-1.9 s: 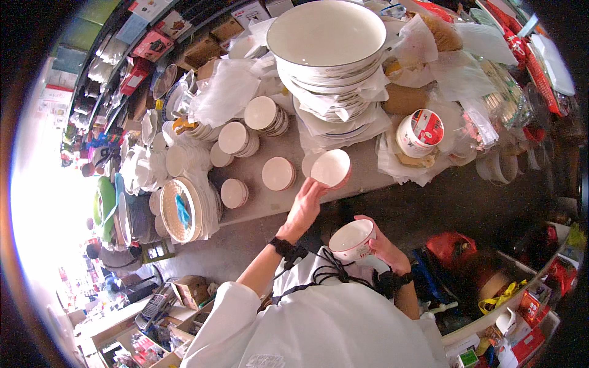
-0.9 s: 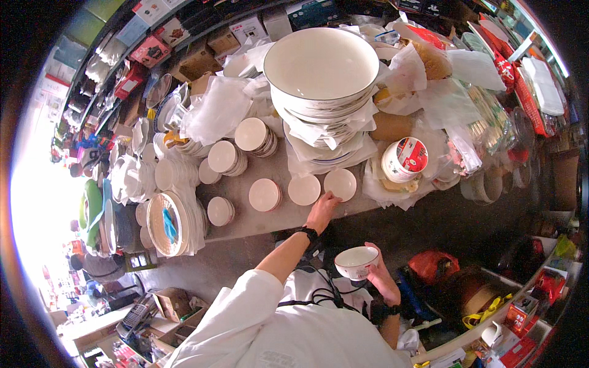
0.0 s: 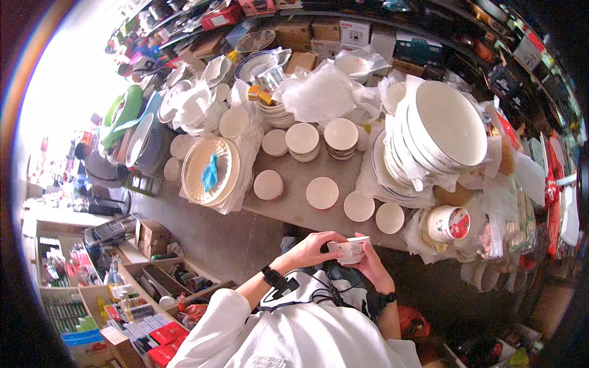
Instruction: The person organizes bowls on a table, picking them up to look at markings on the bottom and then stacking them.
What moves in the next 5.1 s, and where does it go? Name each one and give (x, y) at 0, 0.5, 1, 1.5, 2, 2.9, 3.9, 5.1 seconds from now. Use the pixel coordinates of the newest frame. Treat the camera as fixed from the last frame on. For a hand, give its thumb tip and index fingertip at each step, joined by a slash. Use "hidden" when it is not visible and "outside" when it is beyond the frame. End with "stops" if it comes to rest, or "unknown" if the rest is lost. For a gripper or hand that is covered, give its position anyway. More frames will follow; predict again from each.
white bowl with red rim and lettering: (349, 250) (299, 236) (301, 233) (284, 210) (266, 178) stops
white bowl with large red characters: (274, 143) (274, 143) (274, 143) (274, 143) (274, 143) (274, 143) (274, 143) (294, 147)
left hand: (340, 255)/(342, 241) (294, 235)/(297, 231) (296, 233)/(299, 231) (281, 219)/(279, 212) (268, 195)/(269, 190) (275, 198)/(277, 194) (281, 228)/(286, 224) (214, 209)/(219, 206)
right hand: (364, 241)/(353, 233) (309, 221)/(303, 222) (307, 224)/(315, 215) (327, 224)/(319, 221) (331, 234)/(325, 234) (329, 230)/(323, 230) (301, 191)/(300, 190) (290, 165)/(290, 162)

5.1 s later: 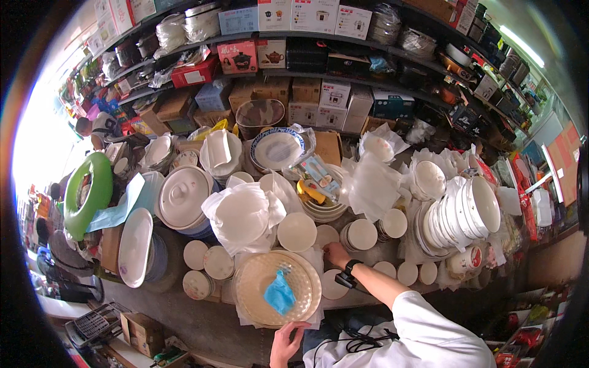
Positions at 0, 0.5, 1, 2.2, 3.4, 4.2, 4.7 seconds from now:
white bowl with large red characters: (326, 236) (327, 242) (342, 240) (354, 295) (434, 298) (433, 311) (412, 302)
left hand: (302, 330)/(306, 326) (291, 321)/(295, 317) (298, 303)/(305, 301) (332, 290)/(334, 287) outside outside outside
right hand: (327, 255)/(324, 252) (330, 247)/(330, 247) (356, 246)/(354, 248) (355, 315)/(358, 282) (439, 310)/(421, 293) (438, 325)/(426, 307) (413, 323)/(413, 301)

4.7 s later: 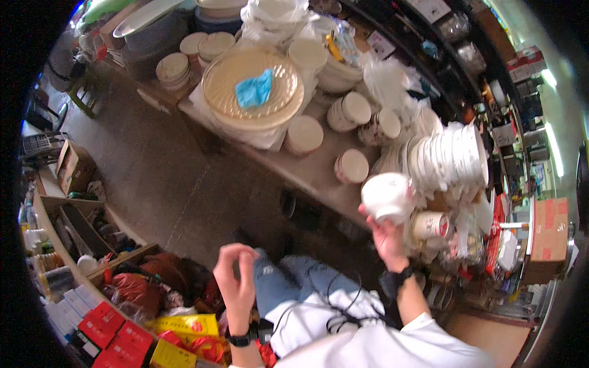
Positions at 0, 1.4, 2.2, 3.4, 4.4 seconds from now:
white bowl with large red characters: (387, 197) (327, 240) (348, 194) (314, 130) (311, 131)
left hand: (261, 263)/(258, 256) (336, 260)/(311, 223) (340, 255)/(317, 226) (323, 253)/(317, 237) (321, 254)/(316, 240)
right hand: (377, 229)/(383, 206) (340, 241)/(327, 217) (350, 206)/(343, 161) (311, 151)/(307, 108) (306, 154)/(303, 114)

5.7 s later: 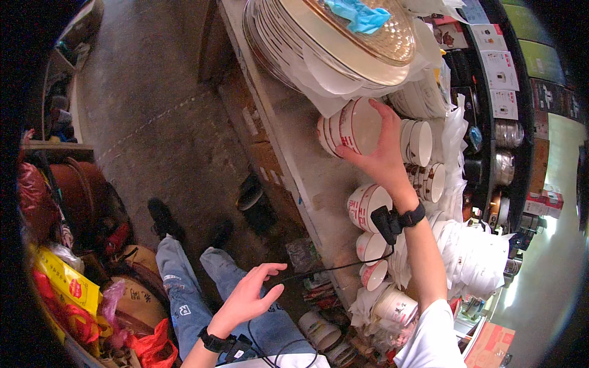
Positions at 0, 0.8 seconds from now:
right hand: (339, 151)/(374, 102) (367, 227)/(396, 192)

